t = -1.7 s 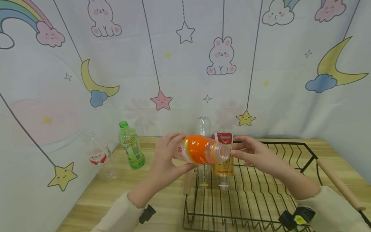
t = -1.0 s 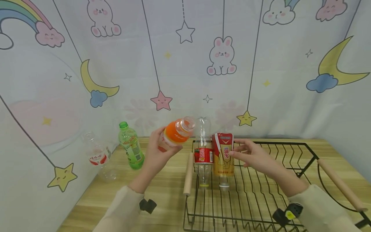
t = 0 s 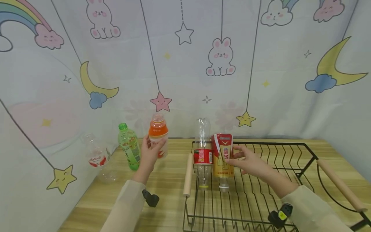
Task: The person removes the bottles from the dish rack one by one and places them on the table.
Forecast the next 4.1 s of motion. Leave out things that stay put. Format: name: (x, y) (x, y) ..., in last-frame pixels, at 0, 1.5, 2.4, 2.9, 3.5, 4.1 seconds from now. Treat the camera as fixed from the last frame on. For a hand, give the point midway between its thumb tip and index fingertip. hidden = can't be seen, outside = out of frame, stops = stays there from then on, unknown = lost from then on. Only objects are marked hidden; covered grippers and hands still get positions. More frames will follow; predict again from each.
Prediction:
orange and white labeled bottle: (158, 135) (157, 147) stops
red and gold labeled bottle: (223, 160) (223, 160) (223, 160) (227, 153) (230, 147) (227, 159)
left hand: (157, 135) (154, 145) (153, 145) (151, 145) (154, 141) (179, 152)
right hand: (224, 153) (222, 158) (223, 158) (227, 152) (231, 145) (230, 155)

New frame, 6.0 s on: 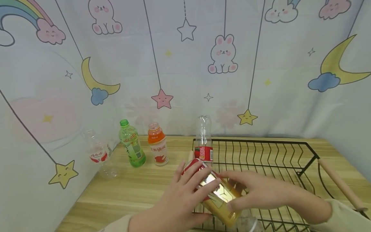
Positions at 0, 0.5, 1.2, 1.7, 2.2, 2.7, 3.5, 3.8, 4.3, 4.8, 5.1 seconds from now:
red and gold labeled bottle: (219, 197) (215, 199) (210, 193) (190, 176) (164, 160) (151, 156) (145, 157) (145, 162) (147, 166) stops
left hand: (213, 196) (211, 195) (205, 188) (182, 174) (161, 161) (149, 156) (145, 157) (145, 161) (145, 164) stops
right hand: (217, 187) (214, 189) (214, 180) (213, 160) (212, 143) (209, 139) (207, 147) (206, 149) (204, 151) stops

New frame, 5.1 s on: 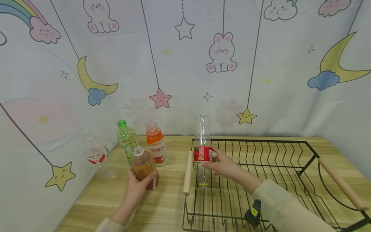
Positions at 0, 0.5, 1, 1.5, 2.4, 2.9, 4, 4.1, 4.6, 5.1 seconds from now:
clear bottle with red label and yellow neck ring: (203, 151) (203, 150) (209, 141) (221, 138) (219, 169) (214, 188) (205, 203) (205, 202) (191, 188) (156, 163)
left hand: (143, 167) (143, 167) (134, 159) (133, 153) (178, 174) (192, 188) (202, 200) (201, 199) (185, 184) (154, 162)
right hand: (203, 154) (204, 153) (210, 144) (224, 140) (225, 166) (220, 183) (213, 199) (213, 199) (221, 184) (235, 187)

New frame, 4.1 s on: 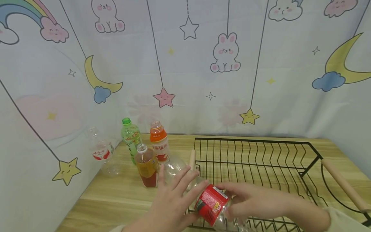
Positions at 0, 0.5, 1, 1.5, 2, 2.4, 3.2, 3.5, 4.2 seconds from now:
clear bottle with red label and yellow neck ring: (206, 198) (193, 184) (159, 160) (132, 148) (117, 151) (116, 155) (114, 162) stops
left hand: (203, 197) (187, 181) (157, 159) (132, 149) (117, 150) (114, 154) (112, 162) stops
right hand: (214, 197) (223, 182) (236, 186) (233, 201) (229, 218) (228, 220) (227, 223) stops

